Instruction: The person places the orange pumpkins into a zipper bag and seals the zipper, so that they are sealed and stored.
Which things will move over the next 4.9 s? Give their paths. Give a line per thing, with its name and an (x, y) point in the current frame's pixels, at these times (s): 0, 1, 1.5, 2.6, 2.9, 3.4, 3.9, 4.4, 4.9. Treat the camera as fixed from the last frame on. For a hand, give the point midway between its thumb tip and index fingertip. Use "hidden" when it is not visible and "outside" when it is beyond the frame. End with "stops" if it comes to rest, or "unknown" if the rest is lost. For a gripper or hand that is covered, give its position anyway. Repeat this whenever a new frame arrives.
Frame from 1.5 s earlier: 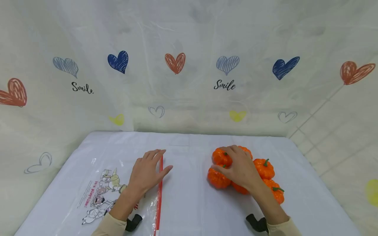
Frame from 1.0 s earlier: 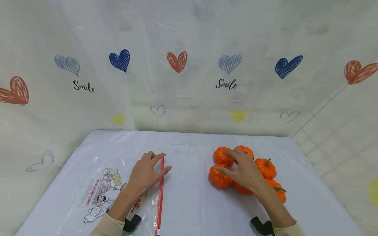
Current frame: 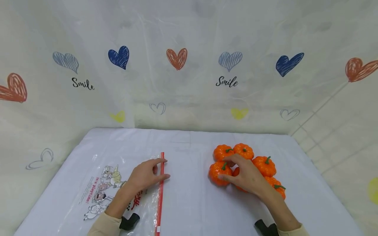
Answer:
clear printed zipper bag with red zip: (119, 191) (120, 191) (120, 191) (125, 185) (126, 184) (127, 184) (132, 180) (135, 178) (137, 177)
small orange pumpkin: (220, 174) (220, 174) (217, 174) (205, 165) (203, 164) (198, 163) (190, 162) (185, 163) (186, 164)
left hand: (173, 170) (167, 175) (165, 176) (168, 168) (169, 167) (170, 168) (175, 166) (178, 165) (179, 162)
right hand: (226, 170) (224, 173) (224, 175) (212, 166) (209, 165) (204, 164) (197, 163) (192, 163) (192, 164)

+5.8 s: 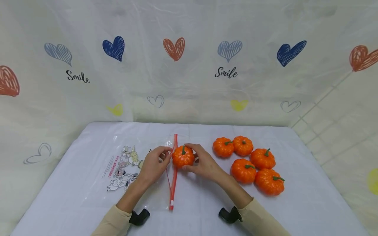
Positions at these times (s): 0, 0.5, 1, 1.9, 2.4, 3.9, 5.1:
clear printed zipper bag with red zip: (136, 170) (138, 169) (139, 169) (139, 165) (139, 165) (142, 163) (142, 163)
small orange pumpkin: (183, 157) (181, 155) (179, 155) (177, 155) (176, 155) (174, 156) (169, 155)

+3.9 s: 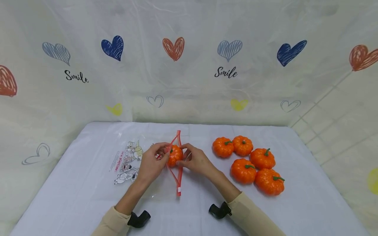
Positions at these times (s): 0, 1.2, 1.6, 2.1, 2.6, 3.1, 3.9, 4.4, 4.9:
right hand: (183, 157) (188, 151) (195, 147) (201, 145) (210, 140) (215, 137) (225, 137) (228, 140) (228, 141)

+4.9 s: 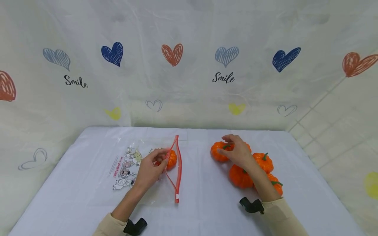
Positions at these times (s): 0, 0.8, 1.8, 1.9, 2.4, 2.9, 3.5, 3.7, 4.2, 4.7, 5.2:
small orange pumpkin: (221, 151) (213, 155) (206, 152) (205, 152) (199, 154) (193, 156) (188, 159) (187, 159) (186, 159) (184, 159) (182, 159)
right hand: (226, 145) (219, 154) (213, 152) (212, 152) (206, 154) (200, 156) (195, 159) (195, 160) (194, 160) (191, 160) (190, 159)

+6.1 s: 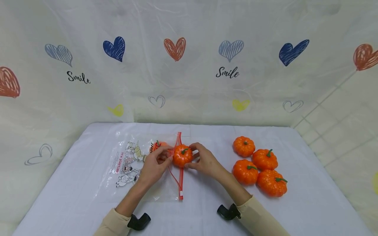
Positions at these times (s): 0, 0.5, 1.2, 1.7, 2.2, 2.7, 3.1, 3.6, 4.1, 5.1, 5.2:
small orange pumpkin: (182, 155) (180, 155) (177, 154) (175, 152) (173, 150) stops
right hand: (191, 157) (189, 156) (189, 156) (188, 155) (187, 155) (185, 155) (190, 151) (203, 150) (216, 150) (232, 152) (233, 153)

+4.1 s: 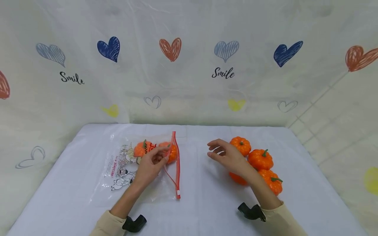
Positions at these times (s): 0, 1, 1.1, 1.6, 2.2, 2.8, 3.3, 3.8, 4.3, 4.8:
small orange pumpkin: (242, 173) (242, 173) (242, 173) (242, 173) (242, 173) (241, 172) (235, 173) (228, 169) (226, 167) (223, 167)
right hand: (213, 150) (228, 153) (230, 153) (235, 156) (240, 161) (243, 164) (239, 168) (233, 163) (232, 161) (231, 168)

